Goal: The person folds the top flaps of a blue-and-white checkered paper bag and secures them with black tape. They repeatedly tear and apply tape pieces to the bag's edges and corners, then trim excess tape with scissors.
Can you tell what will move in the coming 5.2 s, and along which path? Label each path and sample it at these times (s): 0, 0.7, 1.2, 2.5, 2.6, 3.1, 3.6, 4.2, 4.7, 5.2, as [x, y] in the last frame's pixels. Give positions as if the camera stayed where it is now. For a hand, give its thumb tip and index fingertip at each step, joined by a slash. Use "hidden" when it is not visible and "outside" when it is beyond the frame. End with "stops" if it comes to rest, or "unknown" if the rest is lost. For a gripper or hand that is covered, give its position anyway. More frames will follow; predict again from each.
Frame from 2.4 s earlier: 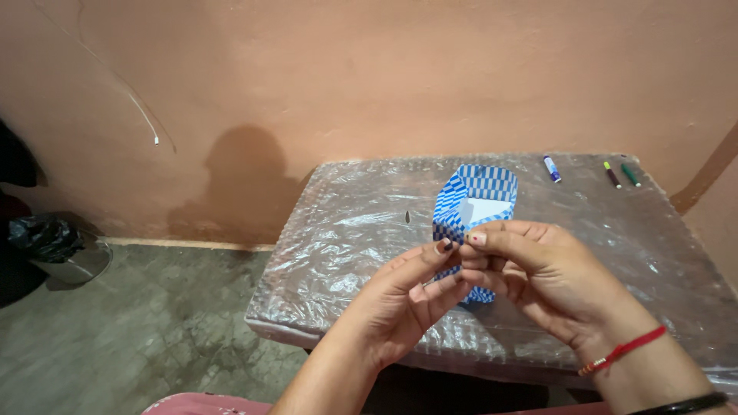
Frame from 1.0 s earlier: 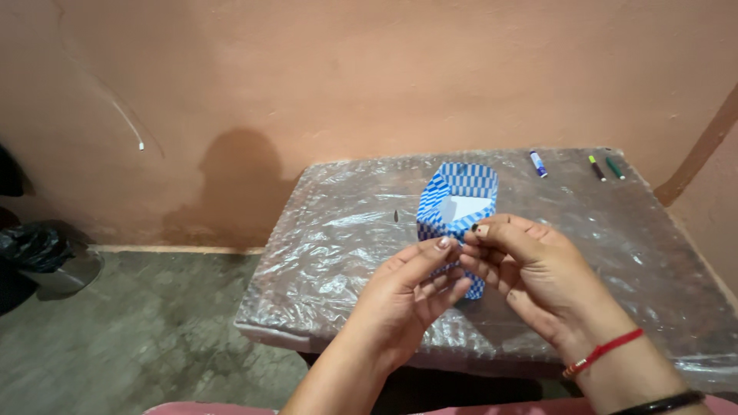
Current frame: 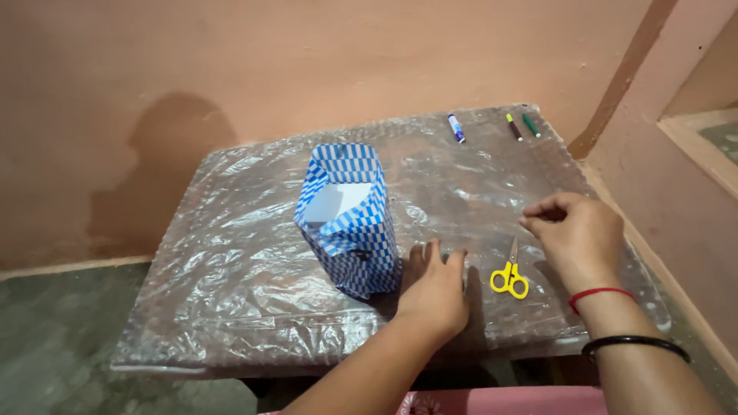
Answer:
black tape roll: hidden [476, 234] [481, 249] [517, 228] [521, 230] [512, 229] [497, 233] [510, 234] [509, 229] [525, 226]
left hand: [462, 292]/[462, 248] [471, 231]/[468, 215] [465, 252]/[457, 241] [489, 226]/[484, 224] [484, 225]/[465, 205] [488, 228]/[447, 206] [475, 231]/[448, 211] [492, 231]/[488, 229] [479, 224]/[474, 225] [497, 209]/[497, 213]
right hand: [524, 219]/[531, 212] [498, 246]/[477, 216] [490, 273]/[478, 226] [506, 254]/[521, 207] [505, 250]/[522, 202] [498, 253]/[517, 209] [512, 259]/[503, 212] [510, 258]/[523, 215] [490, 245]/[531, 223] [509, 243]/[554, 221]

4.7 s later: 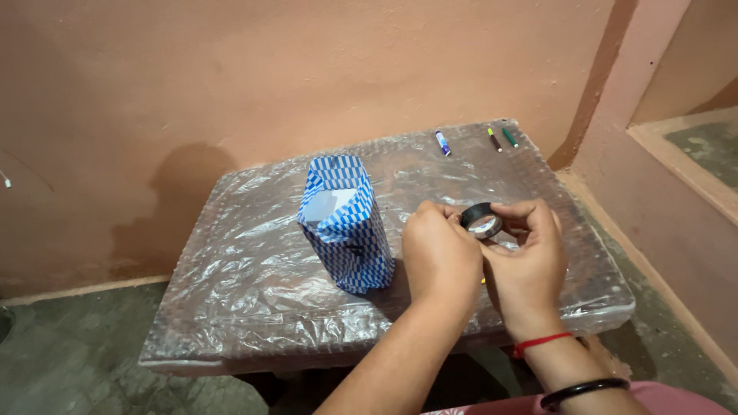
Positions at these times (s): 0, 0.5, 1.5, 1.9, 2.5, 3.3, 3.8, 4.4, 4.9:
black tape roll: [481, 220] [495, 217] [471, 215] [490, 204] [489, 210] [483, 212] [487, 212] [484, 217] [481, 225]
left hand: [455, 217]/[451, 219] [471, 204]/[472, 209] [443, 201]/[442, 207] [449, 196]/[456, 193] [445, 187]/[446, 204] [450, 205]/[454, 208] [464, 217]/[464, 211] [462, 206]/[463, 195] [465, 222]/[464, 212]
right hand: [467, 235]/[498, 214] [482, 233]/[518, 212] [476, 230]/[485, 210] [485, 226]/[494, 210] [484, 230]/[495, 213] [482, 229]/[495, 212] [485, 232]/[497, 216] [480, 237]/[490, 220] [485, 242]/[489, 223]

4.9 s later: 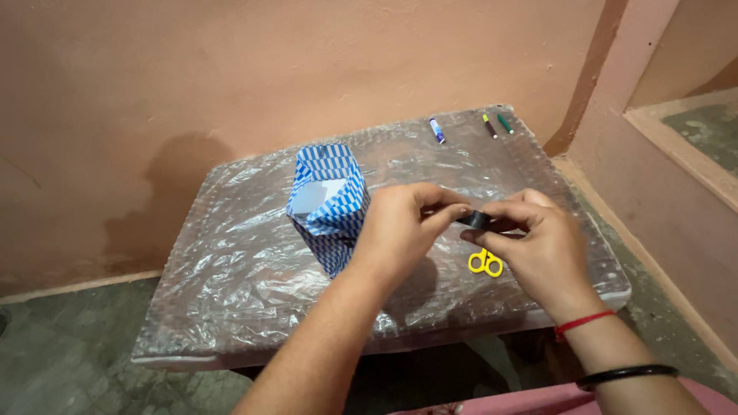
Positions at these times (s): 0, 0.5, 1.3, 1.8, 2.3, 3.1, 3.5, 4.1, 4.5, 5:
black tape roll: [473, 219] [467, 228] [485, 232] [462, 219] [462, 231] [452, 230] [446, 233] [448, 235] [442, 230] [425, 234]
left hand: [456, 216]/[456, 206] [445, 231]/[445, 214] [449, 215]/[448, 226] [459, 236]/[463, 214] [452, 247]/[461, 220] [446, 246]/[459, 218] [439, 249]/[450, 221] [441, 250]/[451, 221] [435, 246]/[446, 217] [416, 252]/[428, 223]
right hand: [477, 235]/[482, 217] [475, 242]/[472, 218] [489, 224]/[492, 208] [494, 215]/[479, 207] [489, 225]/[475, 215] [483, 224]/[471, 217] [476, 227]/[464, 217] [476, 227]/[465, 222] [477, 224]/[462, 223] [455, 221]/[445, 232]

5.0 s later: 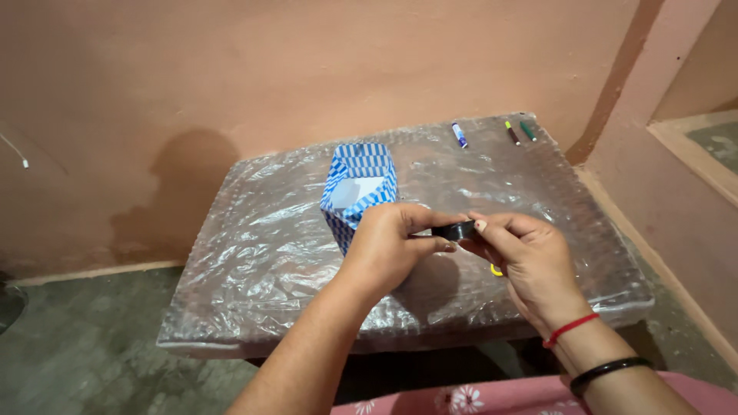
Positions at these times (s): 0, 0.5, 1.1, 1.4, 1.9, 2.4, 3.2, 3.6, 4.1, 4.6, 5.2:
black tape roll: [455, 231] [416, 214] [296, 190] [259, 199] [317, 232] [382, 230] [435, 221] [460, 215] [506, 223] [513, 211] [528, 205]
left hand: [448, 247]/[460, 220] [406, 234]/[417, 202] [282, 226]/[277, 178] [162, 220]/[186, 175] [252, 230]/[255, 202] [328, 235]/[332, 201] [369, 222]/[357, 202] [383, 173]/[364, 158] [451, 211]/[453, 193] [458, 202]/[445, 172] [399, 148]/[469, 158]
right hand: [485, 220]/[474, 230] [457, 202]/[441, 202] [321, 197]/[311, 178] [292, 227]/[294, 163] [320, 268]/[343, 200] [377, 280]/[385, 180] [427, 272]/[432, 168] [445, 280]/[453, 160] [487, 287]/[496, 172] [498, 260]/[509, 157] [524, 263]/[529, 160]

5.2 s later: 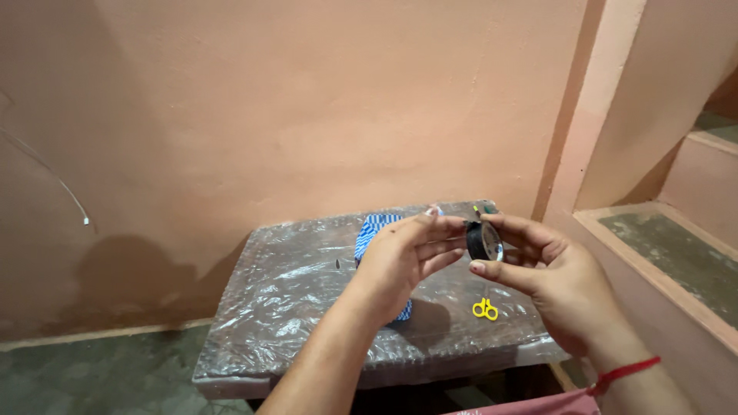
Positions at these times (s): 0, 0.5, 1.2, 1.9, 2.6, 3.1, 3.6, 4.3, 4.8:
black tape roll: [484, 242] [483, 262] [484, 279] [488, 292] [463, 285] [465, 311] [447, 292] [460, 283] [466, 282]
yellow-handled scissors: [485, 305] [485, 305] [485, 305] [485, 305] [485, 305] [479, 304] [487, 285] [485, 302] [484, 301]
left hand: [430, 214]/[458, 220] [468, 244]/[469, 246] [453, 255]/[462, 268] [461, 277]/[466, 283] [456, 288]/[457, 295] [454, 295]/[452, 309] [446, 288]/[443, 300] [446, 278]/[446, 281] [451, 275]/[450, 278]
right hand: [485, 267]/[483, 223] [488, 286]/[476, 243] [497, 295]/[474, 263] [508, 291]/[480, 282] [486, 294]/[484, 309] [481, 328]/[490, 326] [493, 295]/[482, 299] [495, 323]/[481, 328] [484, 313]/[471, 329]

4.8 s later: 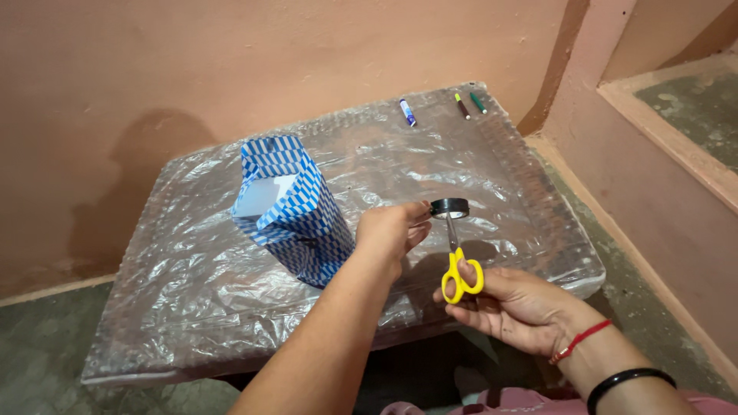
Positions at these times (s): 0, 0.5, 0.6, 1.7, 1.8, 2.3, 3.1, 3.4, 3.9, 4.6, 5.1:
blue-and-white checkered paper bag: [293, 211] [293, 211] [293, 211] [293, 211] [293, 211] [293, 211] [293, 211] [293, 211] [293, 211] [293, 211] [311, 208]
black tape roll: [450, 207] [451, 207] [453, 208] [463, 225] [462, 223] [445, 233] [440, 247] [440, 247] [440, 247] [440, 247] hidden
yellow-handled scissors: [458, 263] [456, 260] [456, 260] [456, 256] [455, 254] [458, 256] [491, 247] [481, 246] hidden hidden [454, 253]
small piece of black tape: hidden hidden hidden hidden hidden [434, 222] [430, 230] [452, 238] [389, 185] [204, 216] [296, 223]
left hand: [423, 205]/[424, 208] [422, 203]/[425, 205] [422, 204]/[425, 207] [432, 220]/[440, 220] [430, 220]/[436, 220] [428, 223]/[433, 222] [439, 241]/[433, 242] [450, 237]/[448, 245] [356, 195]/[365, 205] [165, 234]/[190, 214] [279, 227]/[264, 191]
right hand: [467, 264]/[449, 284] [472, 256]/[453, 292] [470, 258]/[452, 292] [465, 254]/[452, 278] [463, 253]/[455, 278] [447, 270]/[469, 289] [490, 260]/[509, 250] [489, 249]/[483, 245] [421, 189]/[393, 203] [360, 177]/[372, 169] [359, 213]/[365, 177]

